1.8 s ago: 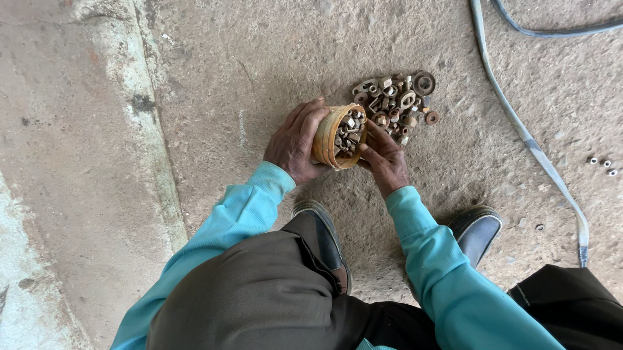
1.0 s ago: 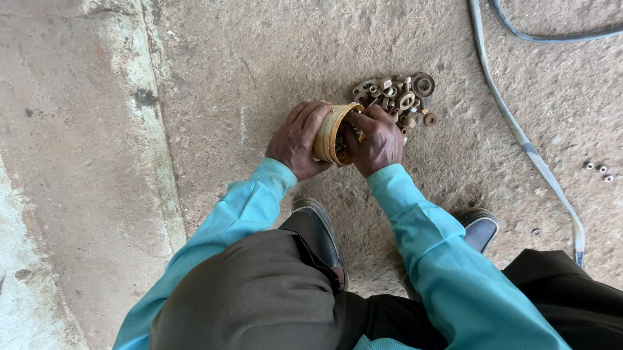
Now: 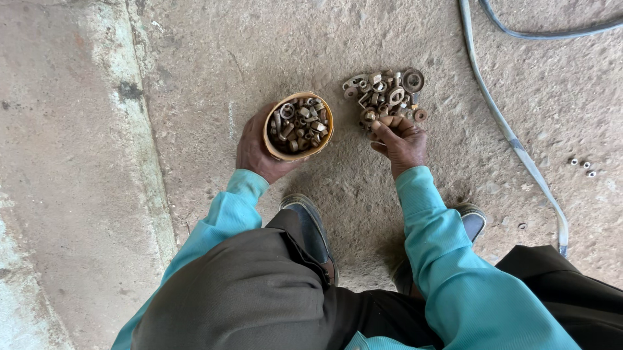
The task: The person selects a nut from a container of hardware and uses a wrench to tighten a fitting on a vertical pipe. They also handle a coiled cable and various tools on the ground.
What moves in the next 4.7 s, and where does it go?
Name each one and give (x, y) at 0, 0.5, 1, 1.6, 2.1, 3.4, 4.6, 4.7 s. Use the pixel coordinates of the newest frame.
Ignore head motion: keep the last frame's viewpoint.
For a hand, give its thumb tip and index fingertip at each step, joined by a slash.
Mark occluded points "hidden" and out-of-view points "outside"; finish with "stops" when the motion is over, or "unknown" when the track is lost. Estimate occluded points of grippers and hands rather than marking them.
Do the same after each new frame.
orange round hardware container: (298, 126) (284, 131) (280, 127) (281, 121) stops
pile of rusty nuts, bolts and washers: (385, 95) (385, 95) (385, 95) (385, 95) (391, 101) (368, 99) (375, 98) (375, 98)
left hand: (307, 152)/(283, 101) (288, 148)/(258, 101) (274, 149)/(246, 106) (276, 127)/(276, 101) (363, 119)/(385, 105) (343, 146)/(342, 135) (367, 93)/(368, 92) (368, 98)/(371, 95)
right hand: (376, 124)/(380, 121) (403, 119)/(404, 111) (408, 123)/(404, 120) (371, 160)/(378, 156) (392, 143)/(401, 127) (387, 123)/(397, 98) (388, 110)/(380, 111) (390, 106)/(380, 105)

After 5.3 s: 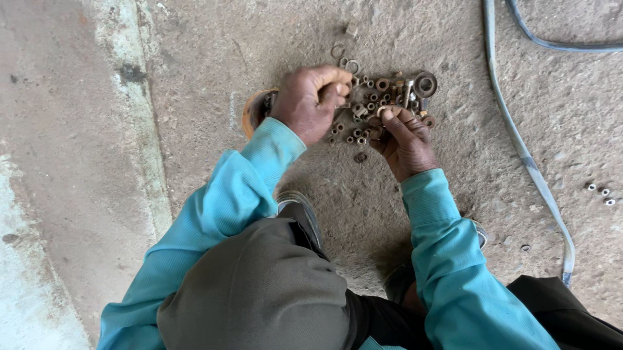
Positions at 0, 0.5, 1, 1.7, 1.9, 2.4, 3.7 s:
orange round hardware container: (261, 113) (261, 113) (261, 113) (261, 113) (261, 113) (261, 113) (286, 119)
light metal washer: (384, 112) (384, 120) (384, 127) (366, 132) (370, 131) (324, 131) (383, 103)
left hand: (336, 84)/(348, 78) (268, 115)/(271, 109) (283, 119)/(275, 120) (302, 132)/(297, 142) (302, 130)/(299, 139) (291, 135)/(291, 130) (273, 112)/(270, 117)
right hand: (390, 113)/(386, 113) (398, 115)/(394, 122) (384, 129)/(384, 131) (370, 134)/(370, 137) (373, 134)/(374, 136) (330, 133)/(328, 132) (392, 103)/(398, 102)

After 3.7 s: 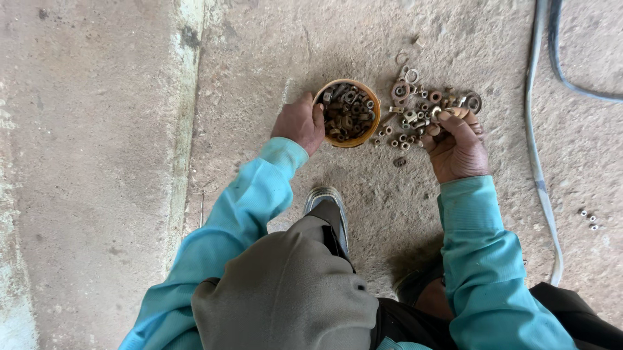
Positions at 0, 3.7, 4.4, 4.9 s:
light metal washer: (437, 114) hidden outside outside
left hand: (319, 107)/(312, 111) (387, 134)/(392, 129) (343, 210)/(343, 197) (542, 284)/(537, 275)
right hand: (446, 115)/(453, 115) outside outside outside

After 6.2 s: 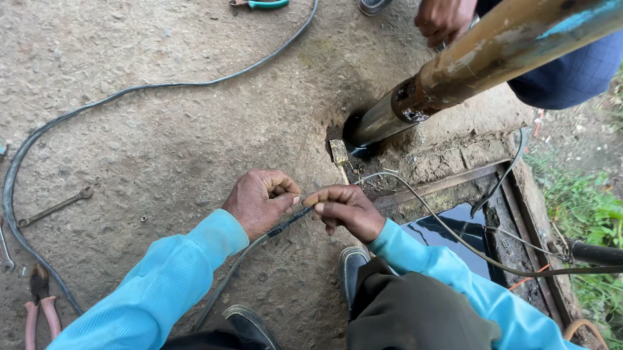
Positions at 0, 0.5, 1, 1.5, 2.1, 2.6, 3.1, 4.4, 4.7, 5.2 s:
light metal washer: hidden hidden (388, 185) (381, 178) (381, 180) hidden hidden (424, 111) (423, 112) hidden
dark metal washer: (297, 197) (354, 184) (370, 188) (383, 191) (385, 193) hidden hidden hidden hidden (372, 182)
left hand: (295, 198)/(297, 197) (345, 189)/(351, 189) (363, 192)/(365, 190) (378, 199)/(376, 195) (380, 198)/(378, 195) (374, 191)/(377, 184) (374, 188)/(378, 182) (355, 190)/(353, 184) (350, 195)/(351, 186) (364, 188)/(369, 185)
right hand: (318, 206)/(311, 202) (352, 195)/(349, 198) (412, 178)/(386, 173) (416, 173)/(378, 163) (407, 178)/(380, 163) (396, 184)/(373, 172) (383, 194)/(373, 191) (428, 115)/(431, 111) (425, 116)/(430, 114) (444, 145)/(400, 143)

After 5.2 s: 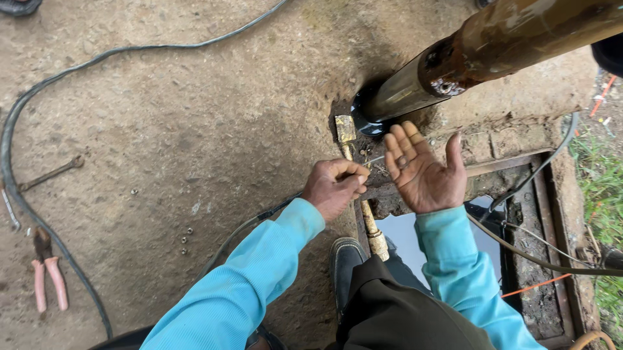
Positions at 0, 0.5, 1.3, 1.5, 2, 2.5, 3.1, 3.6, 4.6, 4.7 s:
dark metal washer: (366, 175) (276, 213) (171, 257) (149, 266) stops
small silver hex nut: (183, 251) (188, 248) (193, 246) (188, 241) (268, 194) (361, 137) (450, 83) stops
left hand: (360, 178)/(367, 175) (282, 167)/(287, 170) (205, 246)/(200, 241) (209, 237)/(208, 230) (277, 198)/(281, 182) (320, 228)/(323, 198) (281, 258)/(287, 219) (281, 253)/(283, 213) (277, 245)/(279, 207) (277, 245)/(282, 205)
right hand: (462, 134)/(410, 127) (369, 127)/(321, 117) (326, 213)/(321, 206) (313, 218)/(307, 207) (299, 190)/(293, 175) (414, 131)/(414, 124) (446, 85)/(454, 83) (451, 84)/(455, 84) (444, 85)/(456, 92) (448, 84)/(456, 90)

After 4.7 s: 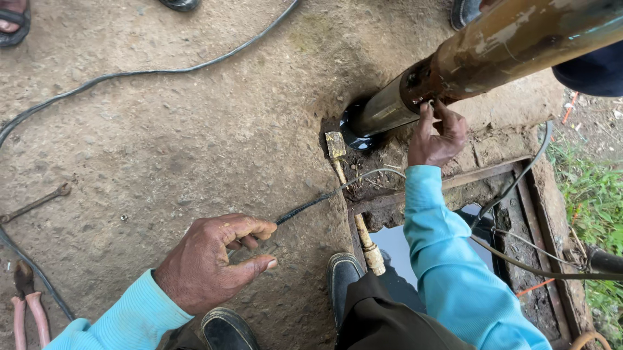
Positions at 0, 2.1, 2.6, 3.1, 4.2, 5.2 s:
dark steel wrench: (36, 203) (36, 203) (36, 203) (70, 213) (428, 161) (415, 120)
left hand: (273, 266)/(276, 225) (173, 304)/(172, 297) (90, 234)/(83, 234) (91, 208)/(82, 195) (315, 213)/(309, 185) (248, 231)/(237, 214)

